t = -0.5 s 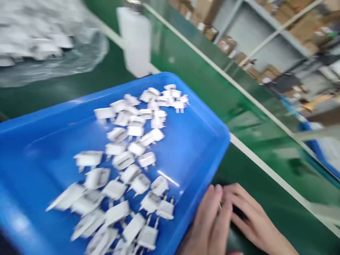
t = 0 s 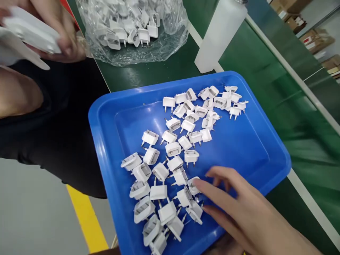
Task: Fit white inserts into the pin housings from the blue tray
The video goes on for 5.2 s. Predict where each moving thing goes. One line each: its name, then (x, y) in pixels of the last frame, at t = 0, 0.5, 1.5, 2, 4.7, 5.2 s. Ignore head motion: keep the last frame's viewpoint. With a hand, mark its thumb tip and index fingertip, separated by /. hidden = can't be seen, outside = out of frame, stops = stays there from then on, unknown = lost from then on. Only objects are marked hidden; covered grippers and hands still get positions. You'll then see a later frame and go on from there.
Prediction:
white two-pin plug housing: (194, 186) outside outside outside hidden hidden
white charger body with circuit board: hidden (240, 58) (240, 58) (240, 58) (276, 136) (242, 238)
right hand: (216, 207)/(201, 189) outside outside outside (300, 130)/(294, 137) outside/(250, 232)

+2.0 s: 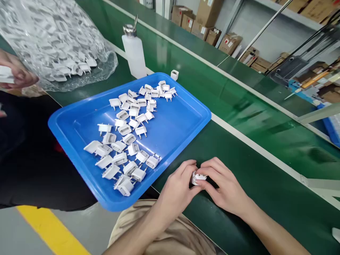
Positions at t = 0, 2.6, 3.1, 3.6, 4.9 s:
white charger body with circuit board: (174, 74) (205, 99) (192, 170) hidden (198, 171)
white two-pin plug housing: (152, 161) (152, 161) (152, 161) (149, 167) (203, 173)
left hand: (199, 184)/(200, 173) outside (192, 179)/(197, 163) (197, 189)/(199, 168) (204, 187)/(203, 164)
right hand: (201, 179)/(197, 179) (203, 95)/(208, 101) (197, 181)/(193, 166) (150, 170)/(150, 163) (200, 176)/(201, 172)

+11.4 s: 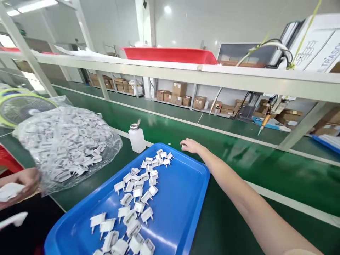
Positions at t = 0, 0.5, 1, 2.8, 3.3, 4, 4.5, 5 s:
white charger body with circuit board: (183, 146) outside outside outside outside outside outside outside
white two-pin plug housing: (147, 247) (147, 247) outside (233, 251) (235, 254) outside (234, 251) (230, 250)
right hand: (177, 141)/(179, 138) outside/(219, 254) outside/(153, 251) outside/(234, 254) unknown

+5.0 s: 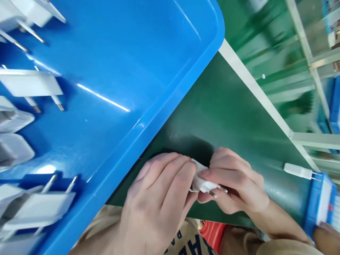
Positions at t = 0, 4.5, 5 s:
white two-pin plug housing: (32, 84) (32, 84) (31, 77)

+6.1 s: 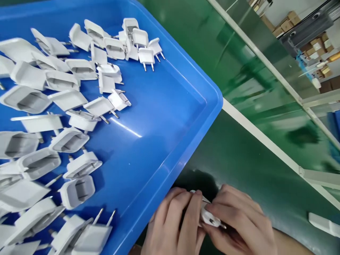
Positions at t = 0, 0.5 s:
white two-pin plug housing: (211, 218) (209, 232)

